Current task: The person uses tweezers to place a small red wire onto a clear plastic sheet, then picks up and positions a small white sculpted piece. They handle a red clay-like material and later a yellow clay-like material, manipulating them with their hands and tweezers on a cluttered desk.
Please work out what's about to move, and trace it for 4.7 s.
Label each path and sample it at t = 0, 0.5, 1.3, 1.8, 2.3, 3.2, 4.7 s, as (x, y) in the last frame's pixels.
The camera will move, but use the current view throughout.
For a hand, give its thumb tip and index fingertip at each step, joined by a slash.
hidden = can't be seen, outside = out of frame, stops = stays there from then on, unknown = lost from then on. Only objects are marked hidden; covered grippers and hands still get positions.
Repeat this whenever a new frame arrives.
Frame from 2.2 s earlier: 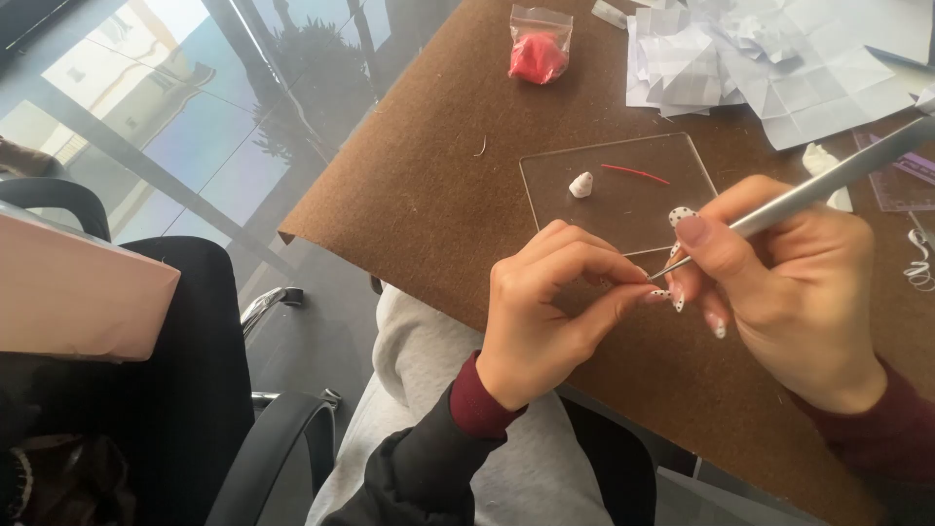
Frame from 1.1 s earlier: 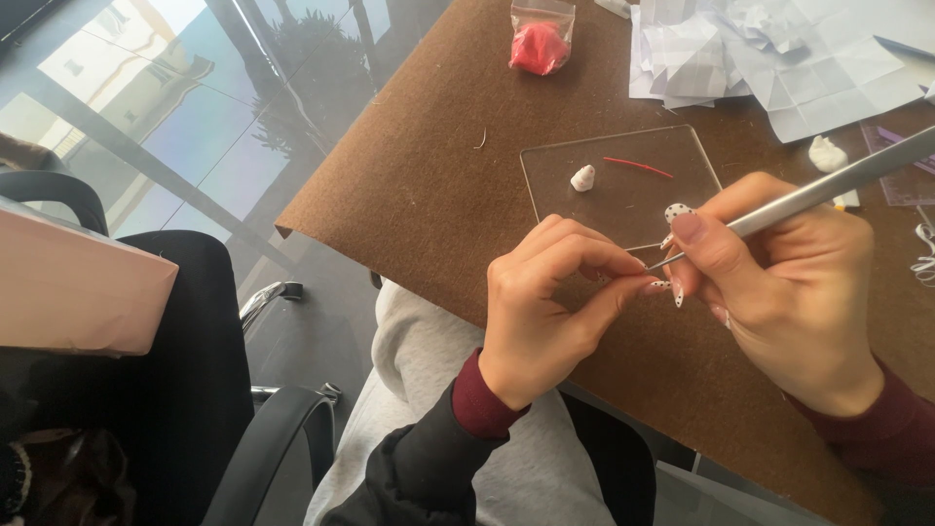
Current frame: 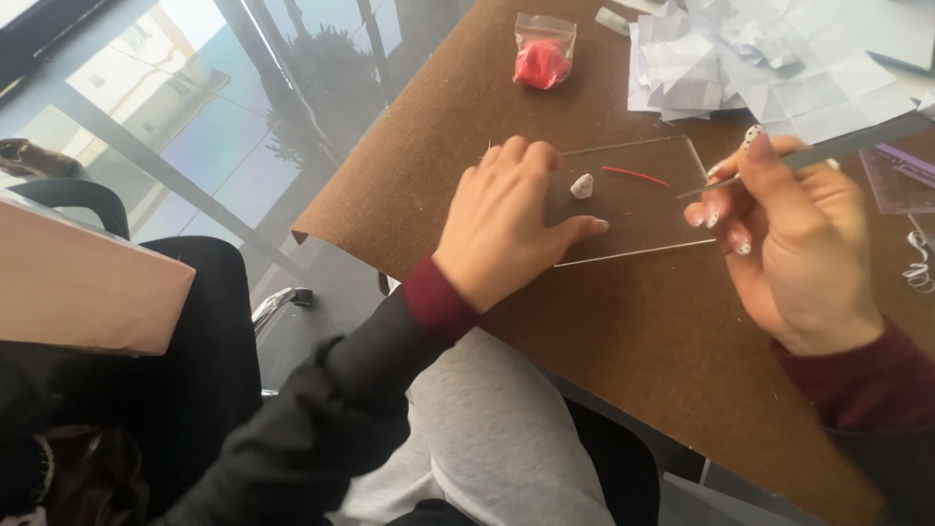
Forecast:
metal tweezers: (806, 156) (780, 166) (723, 188) (716, 191) (711, 194) (708, 197) (741, 176)
left hand: (600, 224)/(548, 186) (595, 201)/(601, 171) (581, 210)/(604, 166) (591, 202)/(610, 172) (590, 203)/(607, 177) (597, 197)/(608, 177) (619, 206)/(601, 193)
right hand: (751, 139)/(734, 181) (724, 159)/(703, 169) (644, 183)/(665, 200) (636, 183)/(665, 203) (634, 183)/(663, 206) (633, 184)/(662, 206) (684, 168)/(692, 190)

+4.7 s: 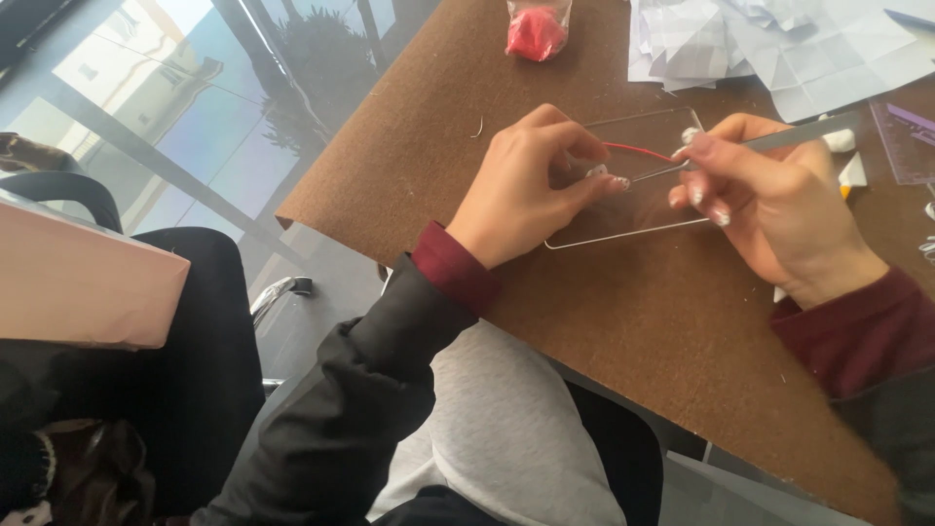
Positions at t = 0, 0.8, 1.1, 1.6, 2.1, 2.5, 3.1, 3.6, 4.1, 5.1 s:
metal tweezers: (751, 148) (821, 126) (821, 123) (814, 85) (766, 101) (764, 107) (772, 107) (767, 111) (763, 113) (758, 122)
small white clay figurine: (596, 174) (595, 126) (585, 105) stops
left hand: (620, 184)/(601, 171) (602, 124)/(597, 122) (582, 102)/(593, 98) (658, 212)/(657, 155) (658, 223)/(645, 168) (659, 223)/(646, 169) (659, 224)/(648, 166) (659, 224)/(649, 166) (661, 224)/(648, 165) (641, 173)/(619, 193)
right hand: (689, 142)/(698, 164) (753, 104)/(758, 137) (756, 105)/(765, 127) (752, 86)/(732, 118) (702, 114)/(704, 134) (696, 118)/(704, 137) (701, 117)/(710, 131) (699, 118)/(705, 138) (694, 121)/(703, 139) (703, 117)/(690, 156)

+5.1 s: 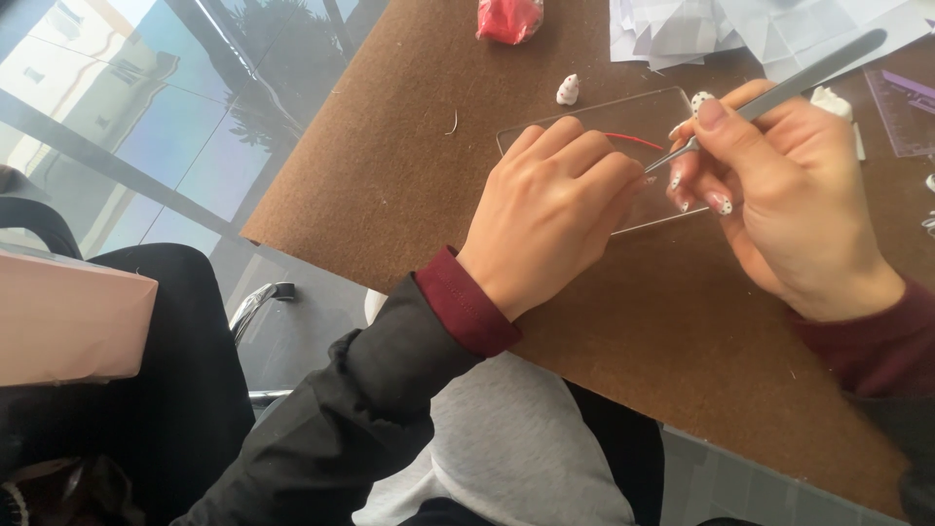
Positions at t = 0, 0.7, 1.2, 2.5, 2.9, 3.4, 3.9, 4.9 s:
metal tweezers: (760, 105) (792, 99) (796, 98) (810, 96) (812, 97) (815, 94) (807, 105) (803, 125)
left hand: (635, 169)/(611, 192) (634, 193)/(596, 209) (637, 196)/(607, 202) (630, 178)/(646, 181) (642, 198)/(607, 210) (653, 192)/(631, 199) (647, 199)/(608, 209) (656, 200)/(620, 209)
right hand: (698, 102)/(685, 145) (726, 94)/(710, 141) (726, 97)/(718, 143) (736, 97)/(735, 143) (737, 97)/(738, 144) (739, 96)/(734, 144) (716, 114)/(720, 149) (695, 131)/(720, 170)

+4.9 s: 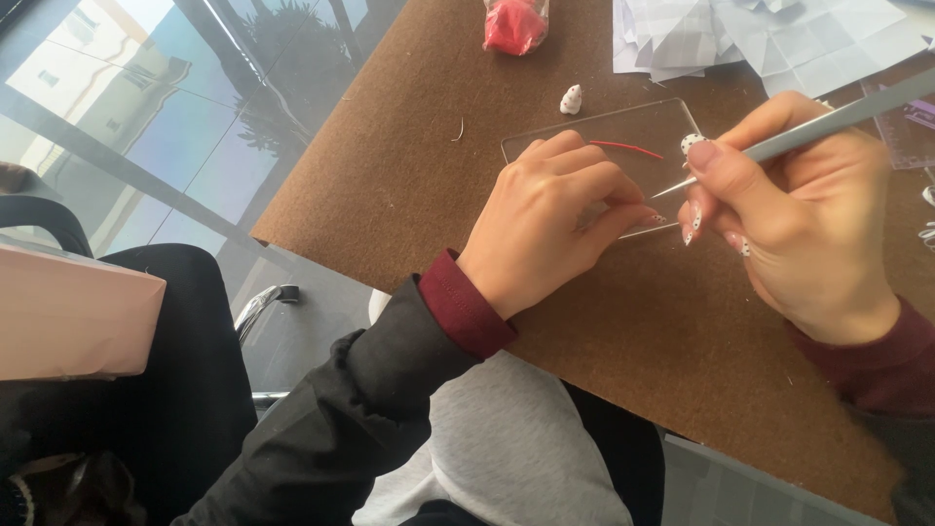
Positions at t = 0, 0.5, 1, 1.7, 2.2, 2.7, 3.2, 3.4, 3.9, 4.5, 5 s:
metal tweezers: (796, 137) (792, 137) (790, 139) (834, 110) (868, 102) (820, 123) (802, 146) (798, 152) (770, 157) (783, 168) (775, 199)
small white clay figurine: (571, 101) (571, 101) (571, 101) (571, 101) (592, 94) (619, 172) (622, 170) (620, 172) (623, 177) (620, 166) (616, 166)
left hand: (654, 208)/(620, 216) (656, 210)/(619, 215) (655, 211)/(620, 218) (579, 140)/(545, 83) (596, 83)/(590, 84) (607, 166)/(635, 153) (612, 168)/(628, 160) (609, 165)/(626, 161) (606, 178)/(637, 157) (602, 171)/(631, 143) (602, 194)/(637, 147)
right hand: (693, 142)/(717, 179) (691, 145)/(714, 182) (687, 149)/(711, 183) (754, 103)/(778, 141) (783, 87)/(798, 135) (742, 128)/(732, 144) (709, 151)/(727, 145) (732, 136)/(712, 148) (710, 148)/(707, 136) (711, 157)/(720, 153) (675, 175)/(691, 166)

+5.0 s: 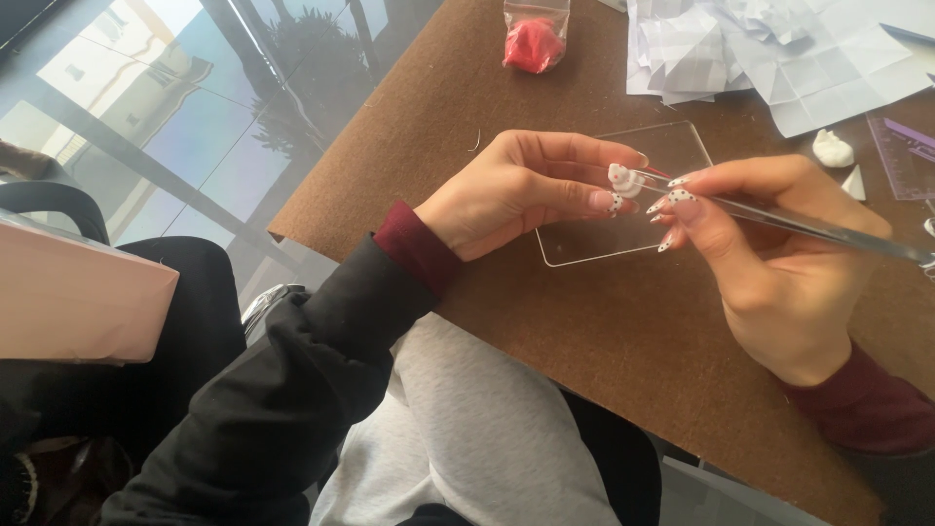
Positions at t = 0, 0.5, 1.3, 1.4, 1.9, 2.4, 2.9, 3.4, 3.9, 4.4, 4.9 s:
metal tweezers: (774, 219) (761, 224) (792, 220) (801, 210) (806, 203) (809, 201) (819, 192) (841, 170) (857, 140) (815, 132) (812, 133)
small white clay figurine: (624, 181) (619, 182) (619, 180) (619, 181) (610, 181) (609, 180) (613, 172) (592, 96) (569, 110) stops
left hand: (610, 207)/(645, 164) (614, 195)/(637, 169) (615, 211)/(643, 165) (612, 214)/(640, 167) (611, 210)/(636, 167) (611, 192)/(637, 164) (618, 175)/(635, 157) (599, 94)/(607, 81) (541, 124)/(549, 81) (559, 81)/(573, 84) (532, 86)/(580, 94)
right hand: (680, 192)/(696, 184) (670, 197)/(681, 194) (700, 186)/(711, 181) (714, 174)/(727, 173) (713, 169)/(727, 171) (714, 168)/(731, 168) (723, 161)/(737, 163) (755, 144)/(765, 144) (777, 119)/(787, 115) (742, 124)/(744, 133) (735, 128)/(737, 139)

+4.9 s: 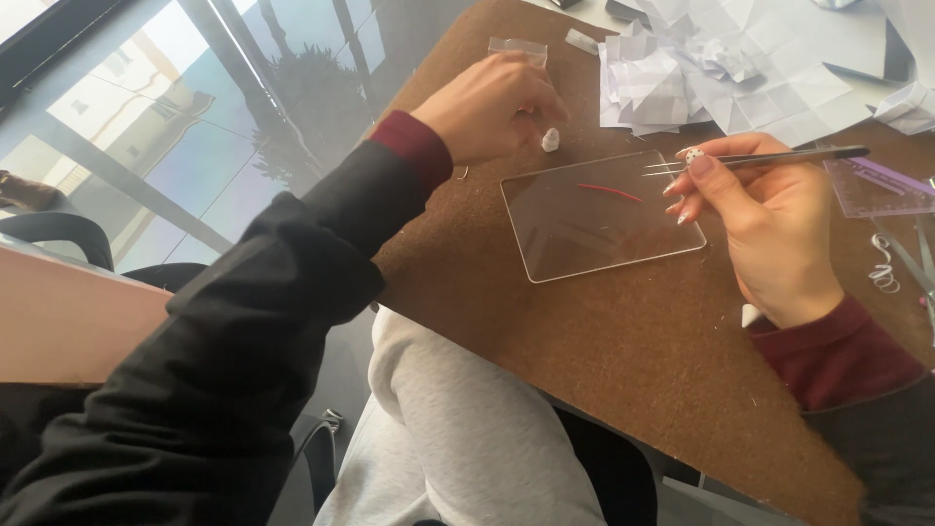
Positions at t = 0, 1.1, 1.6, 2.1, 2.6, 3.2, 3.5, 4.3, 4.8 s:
metal tweezers: (757, 159) (677, 180) (670, 184) (672, 186) (679, 174) (681, 186) (681, 184) (690, 163) (701, 177)
small white clay figurine: (549, 140) (598, 144) (596, 147) (595, 147) (582, 143) (588, 148) (585, 146) (569, 115) (572, 123)
left hand: (515, 120)/(559, 127) (606, 164)/(598, 149) (606, 164)/(597, 154) (606, 162)/(596, 152) (598, 155)/(599, 146) (598, 170)/(607, 138) (600, 167)/(604, 138) (568, 112)/(576, 115) (575, 127)/(567, 126)
right hand: (692, 156)/(695, 165) (663, 174)/(645, 141) (656, 180)/(636, 153) (656, 179)/(636, 154) (665, 171)/(651, 144) (655, 187)/(636, 159) (654, 182)/(639, 158) (676, 169)/(661, 145) (682, 177)/(668, 151)

